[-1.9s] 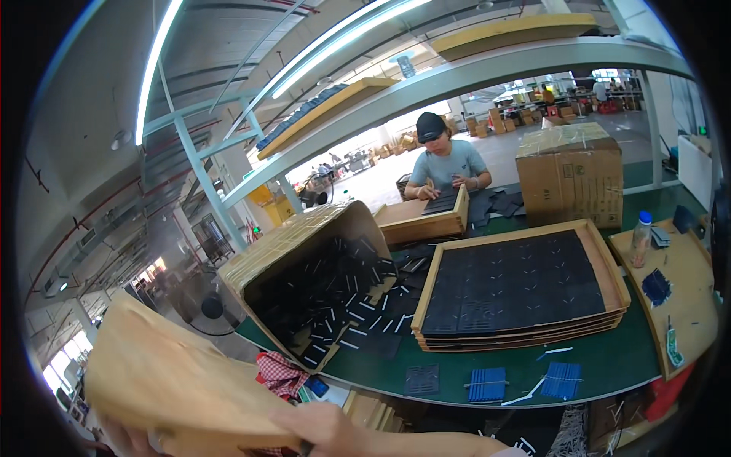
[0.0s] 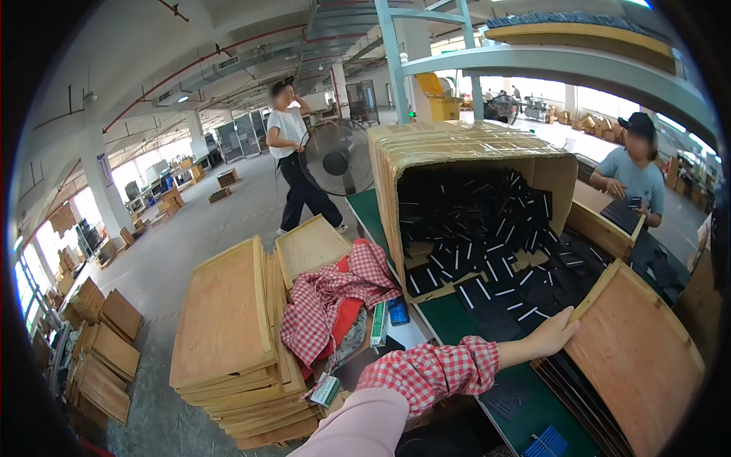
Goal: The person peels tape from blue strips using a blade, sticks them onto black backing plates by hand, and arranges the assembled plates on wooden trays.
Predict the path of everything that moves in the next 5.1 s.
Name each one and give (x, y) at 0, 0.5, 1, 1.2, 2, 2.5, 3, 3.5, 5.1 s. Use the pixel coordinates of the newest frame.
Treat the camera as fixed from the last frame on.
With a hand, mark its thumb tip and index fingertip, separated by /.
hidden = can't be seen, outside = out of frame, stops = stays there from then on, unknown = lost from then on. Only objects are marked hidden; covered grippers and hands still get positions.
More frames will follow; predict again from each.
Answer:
black backing plate: (504, 400) (504, 400) (504, 400) (504, 400) (504, 400) (500, 396) (627, 303) (618, 286) (621, 286)
left hand: (578, 326)/(571, 307) (573, 326)/(569, 308) (567, 333)/(568, 317) (565, 323)/(568, 316) (514, 286)/(508, 274) (489, 329)/(487, 306) (495, 353)/(496, 324) (484, 346)/(486, 319) (539, 408)/(545, 399)

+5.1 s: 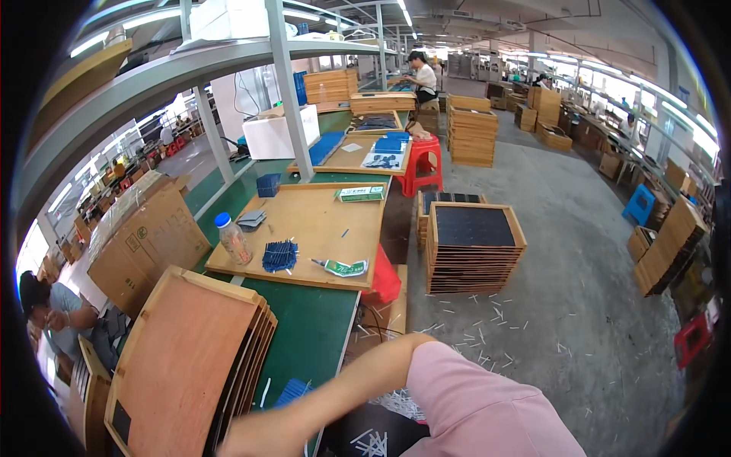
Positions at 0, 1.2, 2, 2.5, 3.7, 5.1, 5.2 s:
sheet of joined blue strips: (294, 394) (294, 394) (294, 394) outside outside outside outside

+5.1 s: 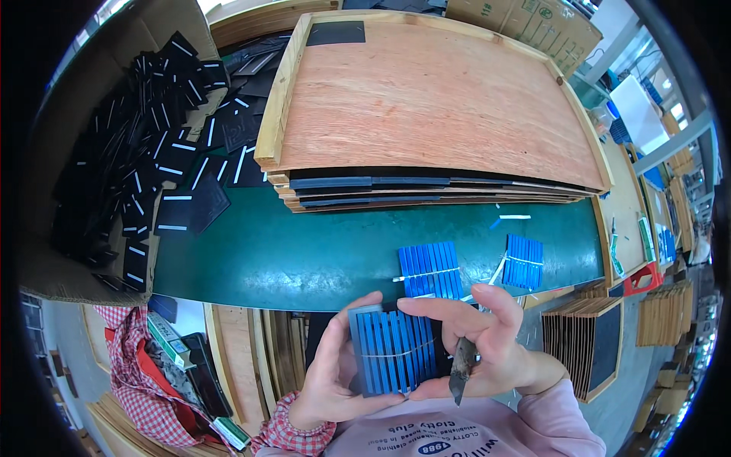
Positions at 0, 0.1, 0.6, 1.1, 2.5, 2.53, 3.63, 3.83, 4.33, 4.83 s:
black backing plate: (392, 350) (391, 349) (390, 349) (398, 358) (403, 332) (401, 331) (440, 201) (380, 57) (330, 54) (334, 50)
black backing plate: (175, 213) (175, 213) (175, 213) (175, 213) (175, 213) (175, 213) (175, 213) (175, 213) (169, 220) (175, 247)
small metal blade: (461, 368) (461, 368) (473, 349) (475, 332) (482, 326) (481, 325) (427, 104) (415, 74) (361, 51) (453, 62)
left hand: (408, 403)/(369, 305) (409, 403)/(369, 306) (402, 408)/(360, 308) (401, 408)/(351, 335) (370, 346)/(326, 307) (369, 343)/(320, 295) (203, 222)/(170, 206) (197, 228)/(160, 216) (196, 231)/(155, 221) (211, 281)/(204, 279)
right hand: (423, 394)/(470, 286) (424, 394)/(468, 285) (434, 378)/(465, 271) (450, 355)/(447, 352) (436, 335)/(460, 278) (435, 331)/(458, 273) (484, 270)/(443, 181) (401, 104)/(388, 54) (346, 71)/(344, 47) (412, 76)/(397, 82)

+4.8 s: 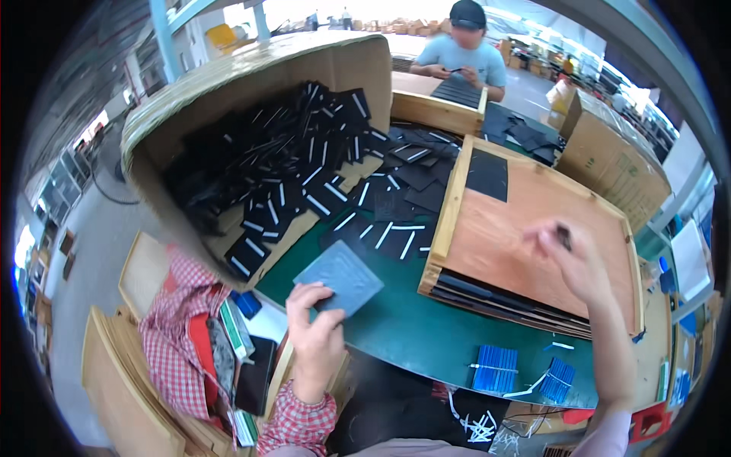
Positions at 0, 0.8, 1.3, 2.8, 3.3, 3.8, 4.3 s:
black backing plate: (339, 280) (482, 416) (480, 410) (473, 394) stops
sheet of joined blue strips: (496, 369) (496, 369) (496, 369) (480, 403) (478, 398) (468, 400) (467, 401)
small metal blade: (563, 236) (512, 392) hidden (512, 421) (510, 413) (503, 421) (505, 422)
left hand: (336, 314)/(338, 311) (459, 448)/(476, 370) (462, 445)/(476, 367) (450, 435)/(456, 358) (451, 437)/(455, 360) (450, 441)/(456, 363) (445, 443)/(445, 361)
right hand: (538, 239)/(528, 238) (495, 400)/(495, 373) (476, 426)/(490, 405) (480, 440)/(518, 377) (476, 433)/(515, 369) (471, 441)/(524, 364) (470, 441)/(527, 364)

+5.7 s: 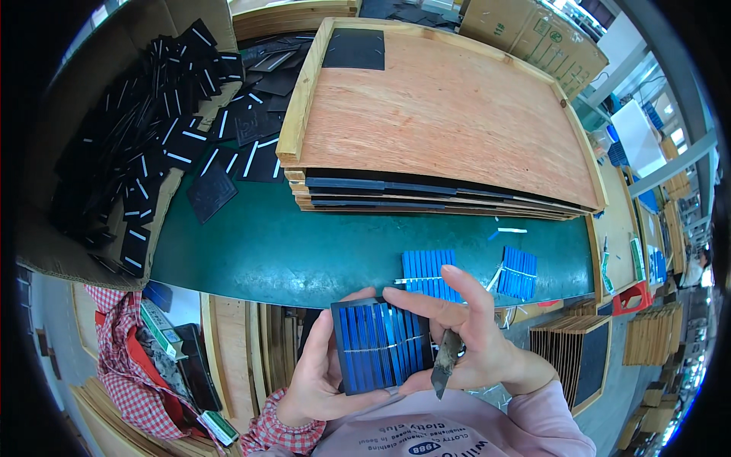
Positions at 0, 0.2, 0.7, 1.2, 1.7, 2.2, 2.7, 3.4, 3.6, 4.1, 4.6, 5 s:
black backing plate: (380, 345) (380, 331) (387, 330) (404, 326) (452, 294) (408, 320) (406, 314) (390, 318) (384, 311) (406, 362) (453, 324) (388, 88)
sheet of joined blue strips: (383, 346) (380, 334) (386, 332) (403, 327) (450, 293) (407, 321) (404, 315) (389, 318) (383, 311) (405, 360) hidden hidden
small metal blade: (445, 361) (461, 335) (466, 316) (465, 316) (465, 316) (464, 316) (465, 328) (469, 324) (473, 305) (455, 320) (488, 305) (435, 104)
left hand: (389, 395)/(333, 300) (387, 388)/(333, 295) (380, 387)/(334, 293) (393, 378)/(388, 328) (407, 368)/(395, 296) (411, 386)/(399, 364) (389, 376)/(374, 336) (374, 347)/(378, 314) (376, 337)/(387, 320) (385, 378)/(390, 382) (287, 287)/(287, 258) (227, 218)/(202, 189)
right hand: (411, 392)/(442, 266) (427, 362)/(454, 249) (429, 338)/(426, 337) (410, 339)/(421, 284) (432, 338)/(438, 287) (430, 330)/(435, 276) (430, 335)/(444, 284) (425, 327)/(446, 276) (426, 304)/(446, 258) (425, 351)/(421, 335) (496, 360)/(439, 306) (416, 139)/(409, 83)

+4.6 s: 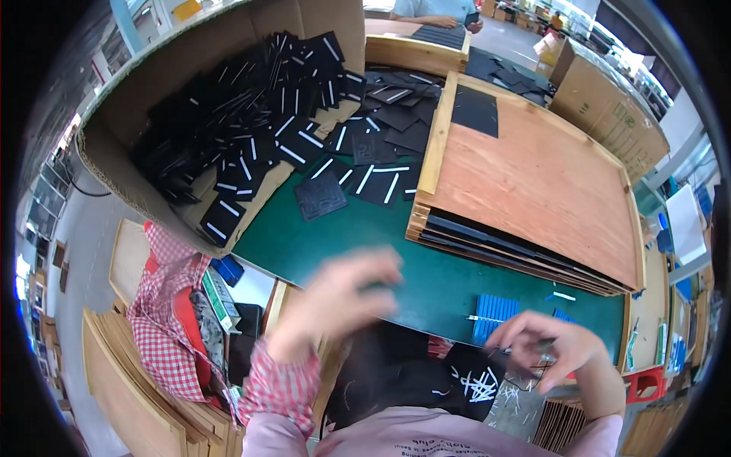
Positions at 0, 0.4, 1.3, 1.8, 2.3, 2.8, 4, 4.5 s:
black backing plate: (520, 360) (507, 160) (477, 141) stops
black backing plate: (320, 195) (320, 200) (329, 226) (459, 365) (452, 342) (446, 321) (469, 355) (469, 355)
sheet of joined blue strips: (496, 319) (496, 319) (496, 319) (496, 319) (496, 319) (496, 319) (473, 362) (472, 362)
small metal blade: (545, 351) (538, 183) (519, 217) (485, 352) (490, 369) (494, 382) (509, 381) (506, 380)
left hand: (382, 304)/(387, 279) (322, 225)/(302, 191) (347, 262)/(298, 203) (436, 404)/(435, 306) (431, 404)/(407, 300) (437, 360)/(390, 262) (451, 401)/(452, 308) (450, 401)/(451, 310)
right hand: (541, 395)/(506, 346) (519, 208)/(521, 158) (483, 229)/(482, 197) (464, 374)/(456, 358) (450, 358)/(470, 335) (496, 379)/(502, 355) (478, 401)/(513, 334) (479, 397)/(511, 327)

